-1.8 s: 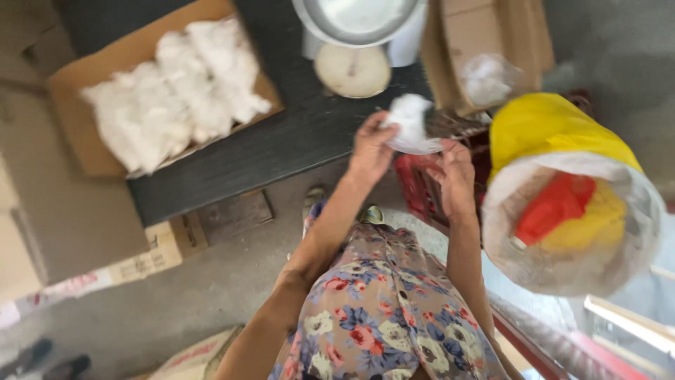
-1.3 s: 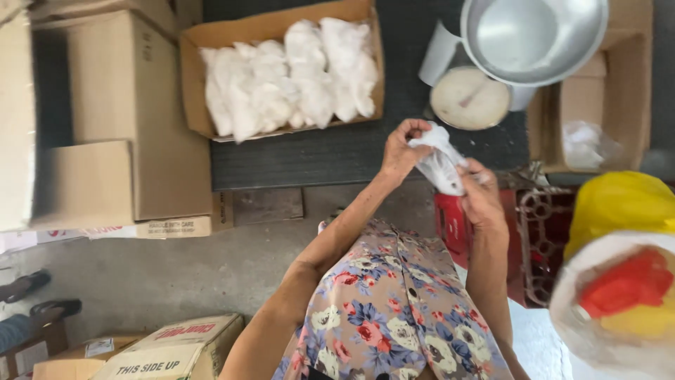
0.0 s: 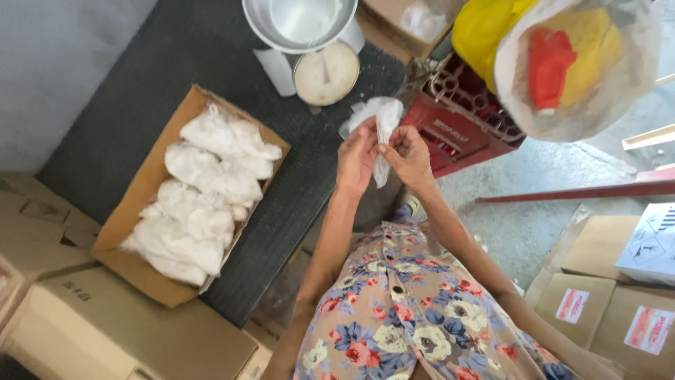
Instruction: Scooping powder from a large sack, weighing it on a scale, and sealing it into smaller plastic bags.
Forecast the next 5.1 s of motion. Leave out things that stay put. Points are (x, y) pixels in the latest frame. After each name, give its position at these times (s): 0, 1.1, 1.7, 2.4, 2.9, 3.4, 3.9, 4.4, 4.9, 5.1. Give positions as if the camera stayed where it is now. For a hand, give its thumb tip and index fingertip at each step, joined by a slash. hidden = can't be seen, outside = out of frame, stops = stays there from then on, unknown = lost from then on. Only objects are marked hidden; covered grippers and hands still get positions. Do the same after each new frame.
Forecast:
small clear plastic bag: (378, 127) (371, 117) (365, 149) (375, 156) (377, 123) (375, 143) (387, 131) (384, 145) (398, 137) (390, 140)
left hand: (361, 129)/(374, 120) (337, 115)/(342, 106) (352, 141)/(357, 131) (353, 135)/(357, 129) (361, 135)/(362, 129) (366, 125)/(361, 109) (365, 138)/(362, 140) (352, 128)/(357, 123) (370, 134)/(374, 131) (362, 120)/(367, 117)
right hand: (382, 147)/(389, 137) (428, 123)/(428, 112) (396, 126)/(393, 121) (380, 145)/(383, 135) (434, 124)/(434, 117) (385, 132)/(387, 126) (415, 112)/(406, 115) (403, 157)/(401, 147) (422, 110)/(413, 113) (412, 146)/(409, 138)

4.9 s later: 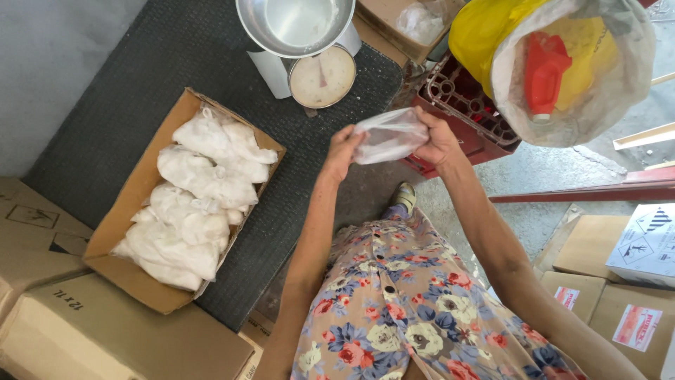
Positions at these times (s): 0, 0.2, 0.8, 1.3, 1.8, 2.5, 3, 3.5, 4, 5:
small clear plastic bag: (389, 136) (382, 139) (444, 128) (512, 11) outside outside outside (557, 21) outside (594, 29)
red plastic scoop: (545, 73) (545, 73) (545, 73) (583, 85) (608, 106) (578, 117) (591, 110) (615, 104) (643, 98) (594, 114)
yellow and white powder sack: (554, 69) (554, 69) (554, 69) (554, 69) (588, 105) (597, 106) (602, 99) (578, 85) (609, 95) (619, 96)
left hand: (362, 132)/(365, 130) (353, 119)/(359, 116) (412, 122)/(420, 116) (517, 34)/(511, 18) outside outside (664, 36)/outside (544, 61)/(559, 43) outside (644, 31)/(629, 27)
right hand: (413, 110)/(405, 112) (403, 145)/(400, 137) (490, 116)/(484, 110) (571, 125)/(580, 122) (602, 111)/(645, 99) (582, 116)/(604, 125) (627, 102)/(613, 103) (637, 98)/(634, 100) (630, 114)/(646, 115) (594, 132)/(603, 125)

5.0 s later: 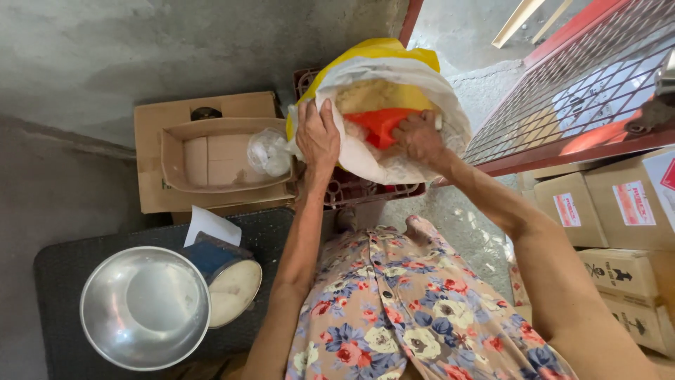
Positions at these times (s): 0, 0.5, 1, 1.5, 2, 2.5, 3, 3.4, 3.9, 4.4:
small clear plastic bag: (295, 125) (343, 125) (281, 111) (277, 118) (274, 125) (265, 98) (259, 156) (248, 149) (202, 193) (116, 267)
red plastic scoop: (386, 126) (384, 125) (381, 123) (372, 136) (364, 145) (376, 151) (373, 155) (329, 183) (254, 201) (141, 258)
yellow and white powder sack: (382, 112) (399, 111) (378, 113) (368, 117) (355, 119) (360, 114) (362, 108) stops
left hand: (326, 103)/(321, 98) (407, 100)/(404, 90) (311, 99)/(304, 98) (330, 114)/(316, 103) (304, 118)/(293, 113) (292, 110)/(287, 91) (247, 136)/(242, 135) (228, 148)/(224, 144) (206, 252)/(195, 237) (69, 312)/(77, 292)
right hand: (393, 145)/(396, 134) (393, 146)/(395, 145) (398, 152)/(398, 149) (391, 168)/(393, 164) (385, 173)/(385, 170) (396, 180)/(396, 177) (404, 185)/(401, 182) (363, 206)/(367, 204) (279, 220)/(281, 219) (190, 242)/(181, 246)

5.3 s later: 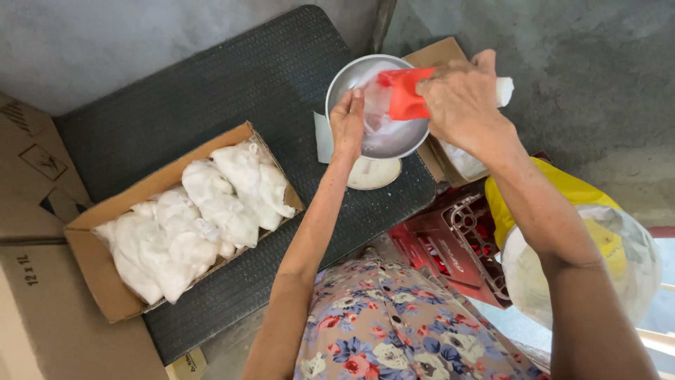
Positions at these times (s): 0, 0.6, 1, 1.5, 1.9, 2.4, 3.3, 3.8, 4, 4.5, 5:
small clear plastic bag: (380, 108) (381, 103) (378, 101) (421, 127) stops
red plastic scoop: (411, 93) (421, 84) (418, 89) (482, 114) (592, 277) (588, 288) (573, 266) (601, 265) (602, 270) (586, 285) (558, 303)
yellow and white powder sack: (578, 248) (578, 248) (578, 248) (578, 248) (578, 248) (590, 256) (583, 255) (594, 264) (587, 262) (583, 263) (604, 277)
left hand: (357, 90)/(361, 86) (356, 89)/(363, 83) (359, 93)/(355, 77) (399, 106)/(394, 79) (520, 180)/(527, 165) (566, 253)/(562, 214) (573, 237)/(567, 209) (577, 229)/(581, 204) (574, 228)/(572, 204) (561, 228)/(565, 203) (580, 288)/(601, 271)
right hand: (443, 102)/(428, 101) (461, 92)/(451, 99) (441, 115)/(439, 97) (498, 164)/(496, 154) (578, 303)/(588, 310) (581, 308)/(583, 304) (560, 282)/(569, 285) (598, 277)/(600, 275) (583, 282)/(587, 278) (579, 304)/(587, 309) (548, 309)/(560, 314)

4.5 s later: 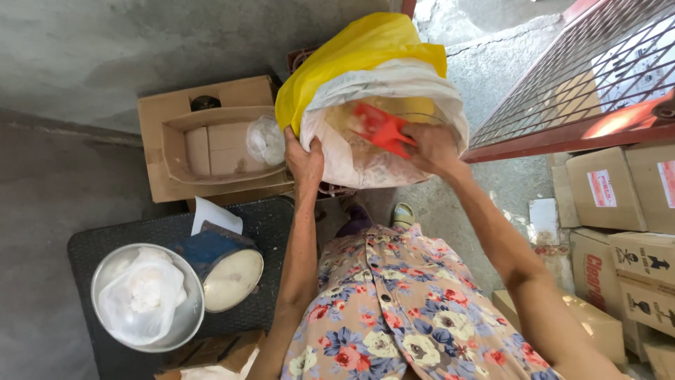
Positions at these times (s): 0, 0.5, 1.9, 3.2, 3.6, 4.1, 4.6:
small clear plastic bag: (142, 294) (142, 294) (142, 294) (142, 294) (142, 294) (142, 294) (114, 246)
red plastic scoop: (384, 130) (395, 159) (394, 138) (372, 146) (338, 164) (212, 224) (118, 275)
yellow and white powder sack: (374, 106) (387, 103) (377, 104) (353, 105) (330, 116) stops
left hand: (314, 136)/(292, 120) (371, 156)/(358, 134) (326, 128)/(310, 110) (310, 140)/(282, 133) (275, 180)/(260, 172) (106, 327)/(79, 329) (93, 268)/(90, 275)
right hand: (398, 147)/(407, 140) (396, 173)/(406, 161) (401, 156)/(411, 152) (394, 165)/(401, 157) (369, 181)/(376, 174) (256, 228)/(254, 220) (145, 263)/(137, 258)

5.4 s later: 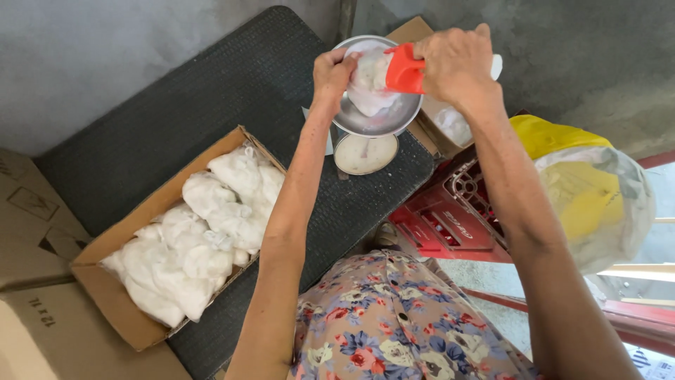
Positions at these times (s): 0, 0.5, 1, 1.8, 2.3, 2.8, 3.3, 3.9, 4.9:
small clear plastic bag: (369, 80) (366, 82) (367, 88) (373, 88) (374, 83) (382, 67) stops
red plastic scoop: (406, 70) (395, 70) (383, 78) (408, 64) (482, 101) (602, 223) (581, 217) (600, 211) (582, 215)
yellow and white powder sack: (582, 198) (582, 198) (582, 198) (582, 198) (582, 198) (582, 198) (603, 187) (611, 211) (600, 173)
left hand: (355, 54)/(362, 56) (356, 54)/(361, 62) (350, 59)/(353, 51) (354, 63)/(360, 62) (352, 59)/(338, 39) (475, 87)/(479, 69) (556, 181)/(553, 145) (557, 187)/(557, 162) (516, 167)/(506, 143)
right hand: (430, 71)/(415, 57) (408, 77)/(415, 67) (412, 81)/(397, 68) (444, 74)/(435, 62) (508, 118)/(517, 112) (613, 249)/(622, 250) (573, 244)/(578, 236) (580, 229)/(585, 220) (589, 251)/(602, 248)

